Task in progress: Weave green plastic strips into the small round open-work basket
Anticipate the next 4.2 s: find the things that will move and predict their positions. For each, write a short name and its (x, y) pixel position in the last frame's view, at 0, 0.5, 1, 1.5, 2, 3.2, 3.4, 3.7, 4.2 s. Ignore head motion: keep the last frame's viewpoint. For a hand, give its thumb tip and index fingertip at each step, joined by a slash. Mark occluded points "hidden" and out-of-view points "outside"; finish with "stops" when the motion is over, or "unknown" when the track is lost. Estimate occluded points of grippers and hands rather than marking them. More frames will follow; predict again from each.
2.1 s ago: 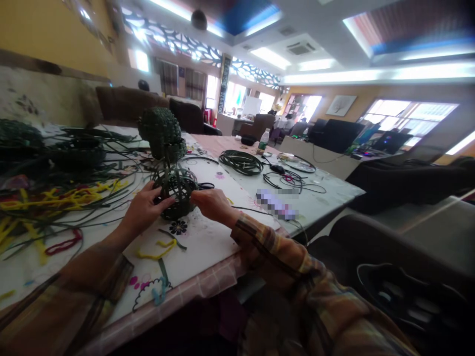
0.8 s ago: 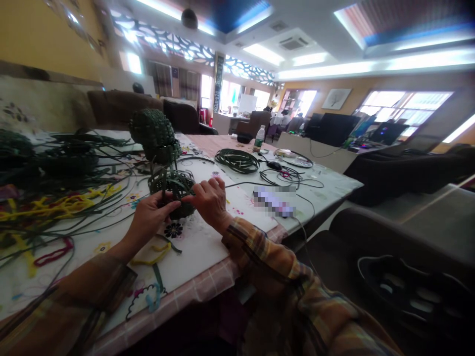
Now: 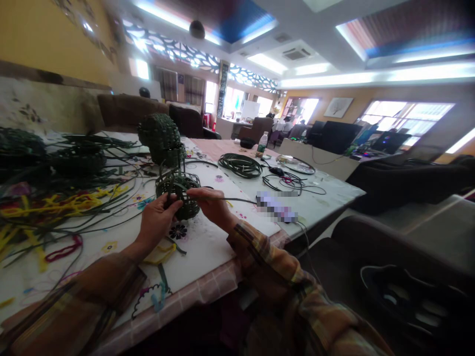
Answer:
long green plastic weaving strip: (241, 200) (243, 223) (232, 207) (231, 193) (236, 204) (247, 216) (247, 215) (248, 216) (246, 208)
left hand: (182, 201)/(178, 202) (184, 205)/(183, 205) (182, 200)/(177, 200) (179, 197)/(174, 200) (180, 202)/(176, 203) (173, 196)/(168, 188) (172, 196)/(169, 183) (175, 196)/(167, 185) (186, 203)/(175, 198)
right hand: (190, 195)/(184, 196) (182, 199)/(184, 204) (191, 193)/(192, 198) (195, 194)/(196, 201) (184, 207)/(177, 202) (189, 203)/(193, 209) (187, 204)/(191, 210) (186, 206)/(191, 211) (187, 202)/(196, 206)

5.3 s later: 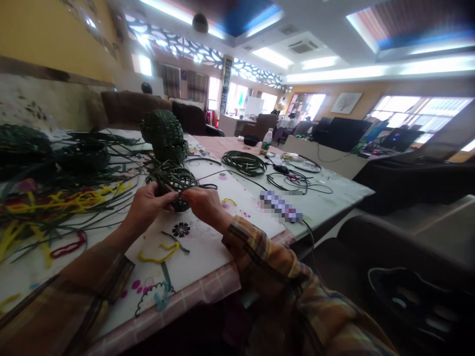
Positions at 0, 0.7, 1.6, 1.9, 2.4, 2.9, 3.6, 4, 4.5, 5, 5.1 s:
long green plastic weaving strip: (243, 176) (236, 176) (234, 173) (236, 176) (238, 184) (242, 193) (242, 208) (242, 205) (248, 203) (249, 207) (249, 208)
left hand: (181, 194)/(172, 193) (183, 198)/(173, 197) (189, 199)/(184, 197) (177, 188)/(171, 188) (179, 192)/(169, 193) (178, 194)/(168, 194) (172, 200)/(164, 199) (171, 198)/(166, 185) (165, 191)/(160, 176) (181, 211)/(166, 174) (180, 210)/(164, 174)
right hand: (182, 195)/(184, 199) (181, 195)/(174, 192) (182, 190)/(190, 199) (179, 191)/(187, 197) (187, 188)/(189, 189) (188, 194)/(189, 197) (185, 205)/(181, 205) (189, 199)/(188, 202) (195, 189)/(194, 193) (191, 193)/(191, 190) (190, 194)/(191, 187)

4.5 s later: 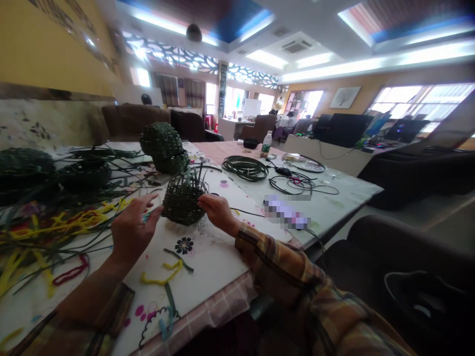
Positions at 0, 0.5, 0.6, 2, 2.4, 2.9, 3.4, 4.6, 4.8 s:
small round open-work green basket: (185, 199) (181, 206) (181, 206) (175, 203) (177, 205) (175, 203) (184, 205) (192, 207) (188, 203)
long green plastic weaving strip: (252, 214) (253, 219) (253, 219) (251, 221) (253, 207) (244, 216) (253, 211) (257, 223) (260, 226)
left hand: (166, 208)/(161, 192) (183, 226)/(166, 190) (182, 225)/(165, 190) (178, 215)/(171, 201) (182, 217)/(177, 216) (180, 213)/(171, 214) (191, 221)/(183, 225) (187, 220)/(183, 224) (183, 213)/(178, 215)
right hand: (197, 203)/(196, 206) (192, 208)/(193, 204) (191, 209)/(192, 200) (186, 220)/(190, 221) (195, 201)/(202, 203) (190, 214)/(195, 218) (190, 209)/(186, 207) (194, 209)/(195, 210) (197, 203)/(200, 206)

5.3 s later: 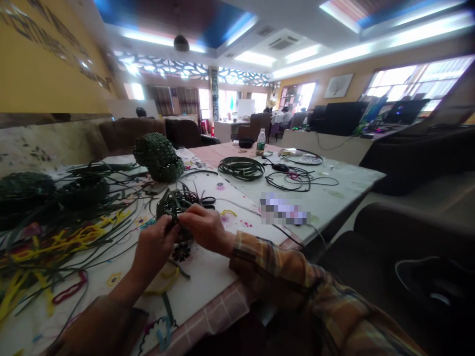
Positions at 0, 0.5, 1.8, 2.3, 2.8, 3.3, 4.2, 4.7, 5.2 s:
small round open-work green basket: (178, 211) (171, 210) (173, 211) (162, 211) (167, 210) (172, 212) stops
long green plastic weaving strip: (260, 217) (243, 208) (248, 217) (247, 213) (247, 209) (235, 227) (229, 229) (228, 234) (230, 236)
left hand: (177, 225)/(172, 229) (170, 218)/(164, 221) (169, 222)/(163, 224) (141, 216)/(132, 208) (171, 226)/(170, 219) (162, 223)/(166, 218) (177, 223)/(173, 227) (179, 225)/(174, 227) (179, 228)/(170, 231)
right hand: (181, 220)/(179, 220) (187, 220)/(191, 224) (196, 221)/(186, 216) (198, 205)/(196, 209) (193, 191)/(193, 193) (181, 194)/(180, 191) (194, 211)/(190, 198) stops

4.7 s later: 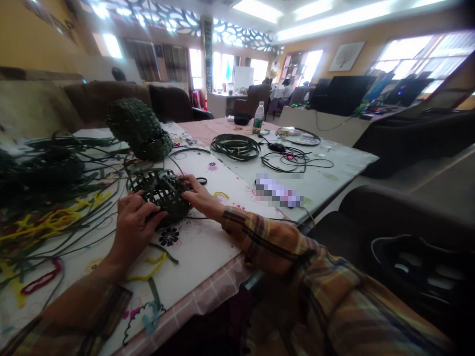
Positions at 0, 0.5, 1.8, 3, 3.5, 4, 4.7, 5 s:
small round open-work green basket: (160, 197) (159, 196) (158, 205) (146, 218) (146, 217) (146, 219) (151, 215) (153, 214)
left hand: (164, 211)/(159, 213) (164, 214)/(155, 217) (110, 201)/(114, 198) (118, 203)/(122, 201) (126, 210)/(124, 212) (119, 209)/(121, 206) (127, 205)/(133, 202) (124, 201)/(137, 202)
right hand: (183, 197)/(177, 181) (180, 196)/(179, 182) (181, 199)/(178, 187) (167, 197)/(155, 189) (167, 200)/(153, 189) (165, 201)/(153, 194) (165, 193)/(157, 188) (172, 193)/(160, 190)

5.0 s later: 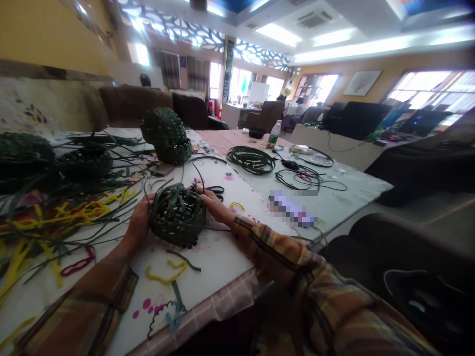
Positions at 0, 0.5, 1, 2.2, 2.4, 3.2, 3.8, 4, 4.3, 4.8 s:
small round open-work green basket: (177, 215) (179, 214) (178, 215) (173, 210) (159, 202) (157, 205) (160, 204) stops
long green plastic weaving strip: (230, 230) (230, 231) (229, 233) (231, 230) (224, 231) (241, 229) (245, 217) (247, 212) (250, 211) (252, 208)
left hand: (155, 199)/(165, 202) (152, 210)/(157, 197) (161, 231)/(162, 227) (154, 216)/(151, 215) (141, 210)/(138, 210) (130, 214)/(127, 204) (135, 210)/(127, 194) (140, 212)/(134, 194) (150, 216)/(142, 195) (153, 217)/(147, 203)
right hand: (196, 198)/(185, 193) (195, 197)/(185, 192) (195, 198)/(185, 194) (192, 190)/(186, 184) (188, 196)/(188, 202) (184, 215)/(183, 220) (189, 210)/(193, 214) (191, 206)/(196, 210) (192, 200)/(199, 203) (192, 191)/(201, 195)

